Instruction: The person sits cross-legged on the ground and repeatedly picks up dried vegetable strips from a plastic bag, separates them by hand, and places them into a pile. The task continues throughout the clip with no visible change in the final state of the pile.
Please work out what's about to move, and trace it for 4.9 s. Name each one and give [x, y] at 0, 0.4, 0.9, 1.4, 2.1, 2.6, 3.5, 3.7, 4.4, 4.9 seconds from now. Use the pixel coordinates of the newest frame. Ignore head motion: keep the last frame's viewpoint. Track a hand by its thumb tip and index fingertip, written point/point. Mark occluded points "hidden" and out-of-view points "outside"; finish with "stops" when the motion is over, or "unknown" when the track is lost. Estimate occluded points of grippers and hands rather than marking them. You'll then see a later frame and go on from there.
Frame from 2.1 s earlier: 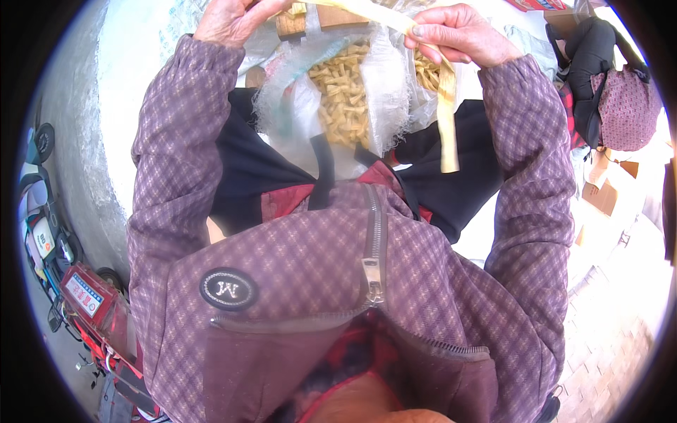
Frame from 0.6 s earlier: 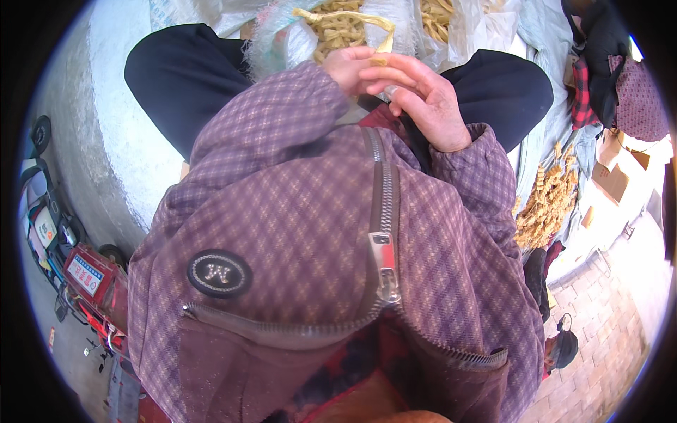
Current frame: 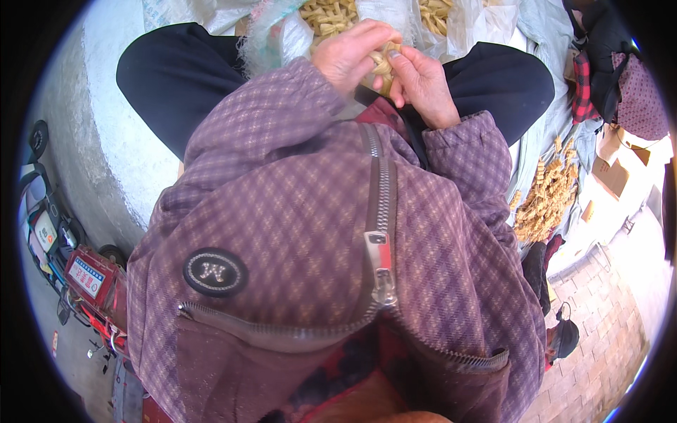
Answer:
pale yellow dried strip: [382, 66] [376, 53] [375, 54] [377, 49] [373, 53] [361, 64] [411, 57] [403, 63] [396, 43] [378, 52]
left hand: [366, 58]/[395, 41] [362, 52]/[379, 40] [369, 51]/[372, 41] [377, 58]/[369, 53] [339, 25]/[353, 38] [364, 54]/[364, 49] [408, 76]/[419, 83] [379, 54]/[405, 43] [384, 44]/[393, 35] [378, 65]/[382, 45]
right hand: [393, 55]/[381, 64] [389, 61]/[382, 59] [389, 59]/[378, 49] [387, 53]/[377, 49] [397, 79]/[391, 74] [388, 87]/[382, 85] [420, 61]/[418, 50] [420, 56]/[415, 58] [407, 61]/[399, 48] [387, 60]/[376, 57]

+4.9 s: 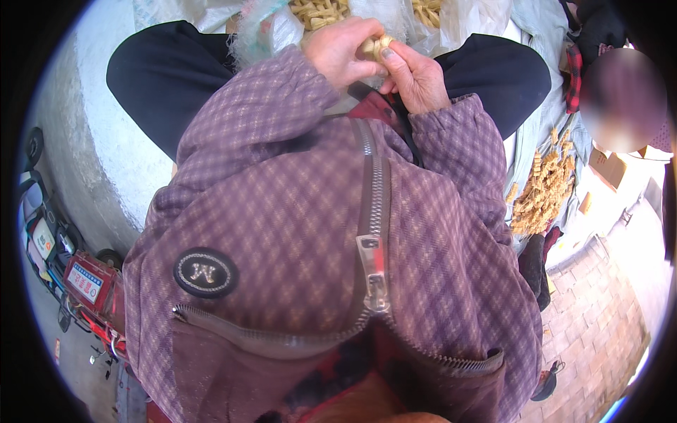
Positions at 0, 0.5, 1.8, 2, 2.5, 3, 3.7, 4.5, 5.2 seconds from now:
pale yellow dried strip: [377, 47] [377, 49] [357, 75] [362, 69] hidden outside outside hidden hidden
left hand: [376, 60]/[380, 40] [360, 32]/[349, 52] [341, 84]/[332, 73] [349, 78]/[340, 68] unknown
right hand: [385, 55]/[374, 52] [405, 77]/[402, 70] [372, 87]/[369, 77] [381, 77]/[376, 68] unknown

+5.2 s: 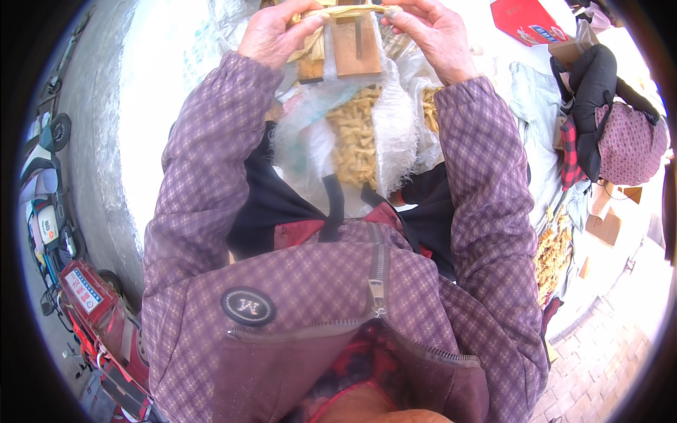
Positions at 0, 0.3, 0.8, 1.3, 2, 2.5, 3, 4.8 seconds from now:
pale yellow dried strip: [349, 11] [347, 11] [352, 18] [351, 16] [334, 25] [283, 58] [328, 127] hidden
left hand: [318, 20]/[320, 13] [318, 21]/[318, 15] [334, 30]/[335, 22] [338, 26]/[340, 20] [328, 33]/[330, 35] [264, 62]/[277, 61] [315, 89]/[335, 103] [377, 131]/[389, 142]
right hand: [391, 13]/[387, 5] [389, 11]/[383, 3] [401, 22]/[396, 17] [375, 14]/[369, 12] [399, 27]/[391, 21] [321, 33]/[322, 22] [374, 113]/[372, 102] [347, 212]/[348, 207]

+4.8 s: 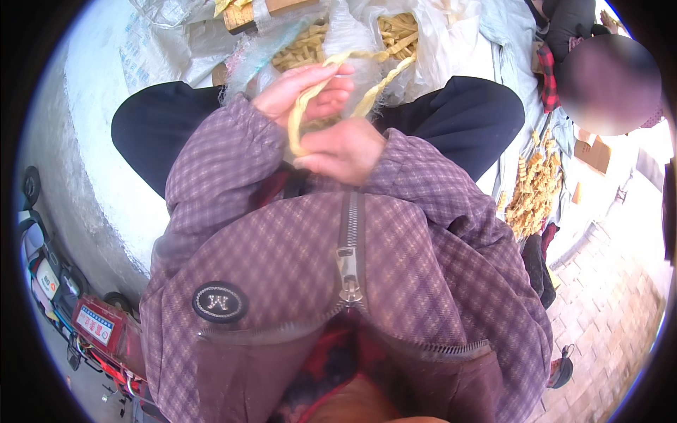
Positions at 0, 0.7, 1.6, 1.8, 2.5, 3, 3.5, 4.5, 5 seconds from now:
long pale yellow dried strip: [323, 79] [329, 62] [362, 62] [381, 54] [382, 83] [366, 73] [355, 93] [354, 92] [358, 107]
left hand: [327, 63]/[345, 74] [336, 36]/[375, 54] [363, 38]/[380, 39] [383, 57]/[397, 60] [380, 88]/[390, 92] [353, 98]/[363, 91] [337, 92]/[356, 79] [352, 110]/[346, 106] [327, 90]/[339, 99]
right hand: [309, 160]/[310, 154] [354, 126]/[346, 127] [369, 81]/[361, 66] [392, 25]/[377, 18] [383, 118]/[387, 108] [371, 89]/[373, 88] [362, 93]/[355, 94] [361, 102]/[350, 95] [379, 119]/[376, 106]

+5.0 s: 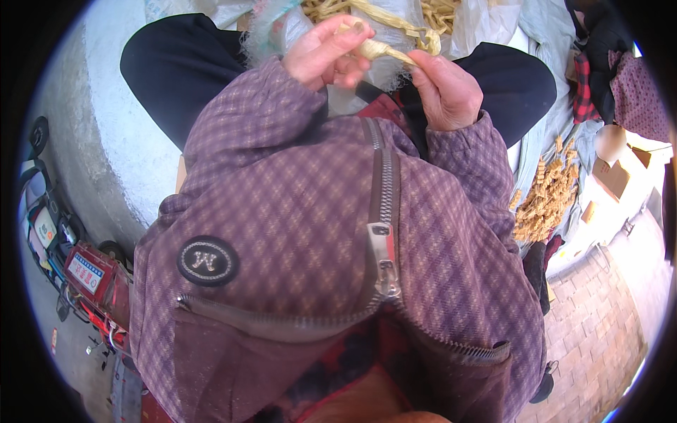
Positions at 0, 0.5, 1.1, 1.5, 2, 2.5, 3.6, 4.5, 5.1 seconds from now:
long pale yellow dried strip: [394, 52] [392, 43] outside outside [384, 34] [355, 12] [366, 3] [393, 22] [386, 55]
left hand: [363, 27]/[374, 41] [361, 50]/[363, 47] outside outside/[388, 24] [380, 70]/[389, 75] [336, 19]/[351, 11] [335, 18]/[349, 13] [373, 6]/[385, 9] [384, 37]/[406, 18]
right hand: [414, 69]/[413, 55] [404, 82]/[398, 68] outside outside [392, 53]/[390, 42] [386, 21]/[383, 14] [414, 40]/[415, 36] [387, 37]/[382, 16] [392, 36]/[384, 50]

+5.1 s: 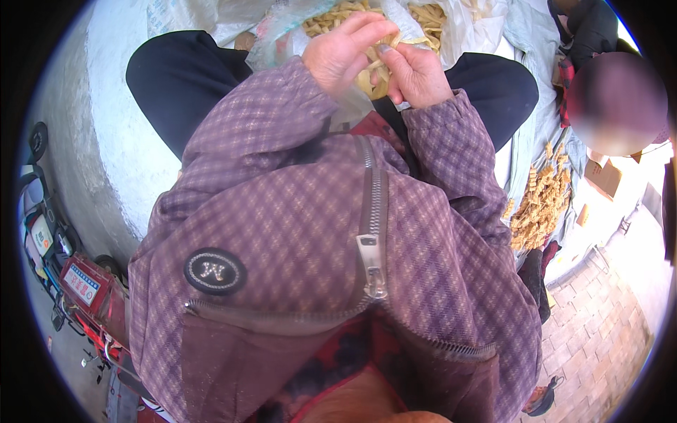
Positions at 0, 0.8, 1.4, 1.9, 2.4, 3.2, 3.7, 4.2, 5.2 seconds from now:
long pale yellow dried strip: [376, 70] [374, 50] [367, 55] [374, 53] [377, 69] [365, 45] outside outside [375, 47]
left hand: [373, 54]/[392, 34] [363, 52]/[371, 44] [361, 58]/[362, 48] [373, 60]/[357, 67] [326, 31]/[324, 59] [342, 27]/[344, 29] outside [375, 26]/[387, 48] [355, 53]/[371, 39]
right hand: [380, 52]/[373, 66] [381, 56]/[379, 43] [379, 55]/[370, 46] [366, 65]/[364, 52] [395, 93]/[391, 86] [390, 66]/[385, 55] outside [400, 1]/outside [376, 54]/[371, 51]

